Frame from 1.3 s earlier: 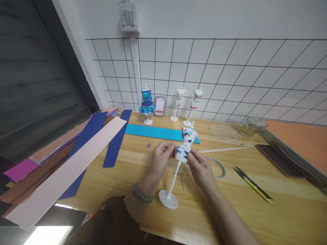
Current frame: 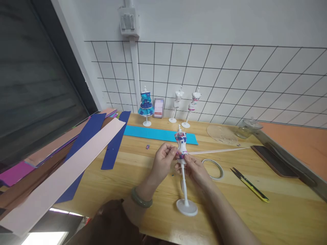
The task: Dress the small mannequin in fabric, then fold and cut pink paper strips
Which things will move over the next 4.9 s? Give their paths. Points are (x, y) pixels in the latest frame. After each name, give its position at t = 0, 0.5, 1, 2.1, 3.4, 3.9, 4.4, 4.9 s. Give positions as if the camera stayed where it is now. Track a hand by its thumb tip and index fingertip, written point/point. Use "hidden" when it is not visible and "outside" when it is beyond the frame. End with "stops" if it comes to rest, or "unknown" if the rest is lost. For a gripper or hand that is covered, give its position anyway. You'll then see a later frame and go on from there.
small white mannequin with blue and pink patches: (182, 157) (186, 157) (194, 158) (181, 157) (189, 155) (188, 154) (200, 150) (203, 150)
thin purple-blue patterned strip: (178, 154) (179, 154) (177, 155) (173, 154) (181, 152) (177, 149) (185, 154) (178, 152)
left hand: (178, 148)/(176, 151) (173, 146)/(171, 151) (169, 146)/(165, 152) (182, 152)/(177, 160) (185, 156)/(185, 160) (177, 151)/(178, 159) (186, 156)/(188, 161) (169, 146)/(166, 142)
right hand: (186, 154)/(178, 156) (191, 151)/(181, 160) (197, 150)/(189, 163) (182, 160)/(177, 152) (186, 158)/(189, 144) (195, 152)/(186, 153) (207, 148)/(196, 146) (207, 147)/(200, 146)

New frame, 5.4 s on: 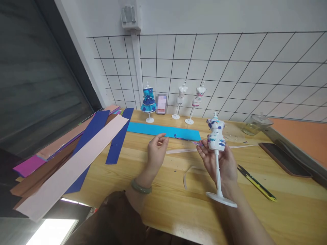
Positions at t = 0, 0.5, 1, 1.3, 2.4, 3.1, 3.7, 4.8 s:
small white mannequin with blue and pink patches: (216, 144) (207, 146) (200, 148) (204, 147) (200, 147) stops
thin purple-blue patterned strip: (183, 140) (187, 148) (177, 141) (184, 146) (184, 150) hidden hidden (152, 143)
left hand: (170, 140)/(168, 135) (184, 150)/(186, 151) (174, 141)/(174, 140) (181, 150)/(183, 149) (185, 152)/(185, 149) (152, 136)/(151, 135) (151, 146)/(153, 145) (180, 139)/(181, 139)
right hand: (222, 143)/(212, 139) (213, 143)/(202, 142) (205, 144)/(194, 143) (209, 143)/(197, 142) (206, 143)/(193, 142) (203, 144)/(191, 143) (203, 145)/(192, 144) (207, 144)/(194, 144)

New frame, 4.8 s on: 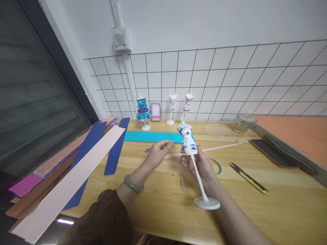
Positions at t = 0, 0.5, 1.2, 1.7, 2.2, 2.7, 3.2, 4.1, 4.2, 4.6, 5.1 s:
small white mannequin with blue and pink patches: (190, 149) (191, 152) (183, 159) (180, 160) (180, 161) (180, 162) (181, 162) (182, 163) (182, 162) (182, 162) (184, 160)
left hand: (172, 143)/(174, 143) (193, 138)/(193, 144) (195, 149)/(195, 150) (194, 155)/(185, 148) (198, 157)/(185, 151) (199, 157)/(184, 151) (200, 156)/(185, 150) (201, 156)/(186, 150) (199, 156)/(187, 150) (196, 153)/(185, 148) (197, 146)/(192, 146)
right hand: (196, 145)/(186, 146) (193, 148)/(185, 149) (198, 150)/(196, 144) (196, 152)/(192, 144) (192, 152)/(189, 148) (194, 152)/(192, 149) (192, 151)/(192, 148) (196, 149)/(194, 149) (197, 149)/(195, 149) (195, 150)/(194, 145) (198, 146)/(197, 145)

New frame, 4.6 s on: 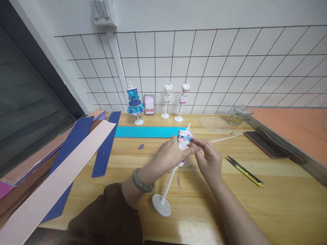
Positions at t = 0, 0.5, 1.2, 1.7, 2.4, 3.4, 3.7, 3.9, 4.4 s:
small white mannequin with blue and pink patches: (179, 160) (182, 159) (178, 152) (175, 149) (178, 148) (178, 147) (184, 142) (184, 142) (181, 136)
small dark blue scrap: (191, 138) (195, 141) (190, 142) (183, 147) hidden hidden hidden hidden hidden
left hand: (196, 151)/(183, 144) (197, 144)/(190, 143) (181, 129)/(186, 139) (181, 130)/(181, 138) (180, 125)/(187, 138) (181, 129)/(181, 136) (187, 136)/(188, 144) (192, 154)/(190, 148) (188, 146)/(185, 144)
right hand: (194, 147)/(193, 141) (197, 143)/(195, 141) (192, 146)/(192, 144) (185, 152)/(186, 149) (190, 145)/(188, 147) (180, 152)/(182, 141) (188, 146)/(190, 137) (189, 145)/(193, 135) (198, 142)/(201, 133)

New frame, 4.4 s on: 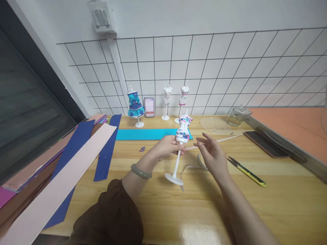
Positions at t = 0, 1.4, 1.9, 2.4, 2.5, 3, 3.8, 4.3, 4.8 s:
right hand: (200, 143)/(202, 134) (189, 139)/(188, 143) (191, 139)/(190, 144) stops

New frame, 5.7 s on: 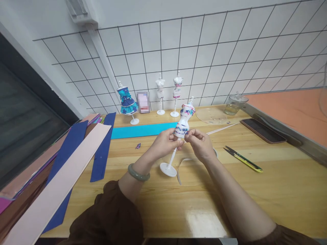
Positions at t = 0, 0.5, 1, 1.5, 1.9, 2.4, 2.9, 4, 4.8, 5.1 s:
small white mannequin with blue and pink patches: (180, 133) (178, 130) (180, 134) (179, 134) (178, 131) (180, 132) (181, 133) (178, 129) (172, 122) (172, 122)
left hand: (186, 143)/(184, 137) (182, 138)/(182, 131) (179, 140)/(180, 132) (177, 139)/(179, 130) (180, 139)/(181, 133) (178, 139)/(182, 130) (184, 142)/(185, 134) (184, 137)/(182, 135) (174, 129)/(176, 128) (180, 132)/(177, 126)
right hand: (186, 136)/(188, 138) (184, 133)/(183, 133) (184, 134)/(180, 136) (184, 134)/(180, 136) (186, 134)/(183, 137) (184, 134)/(183, 138) (188, 134)/(187, 139) (191, 131)/(190, 139) (181, 136)/(181, 139) (182, 135)/(183, 140)

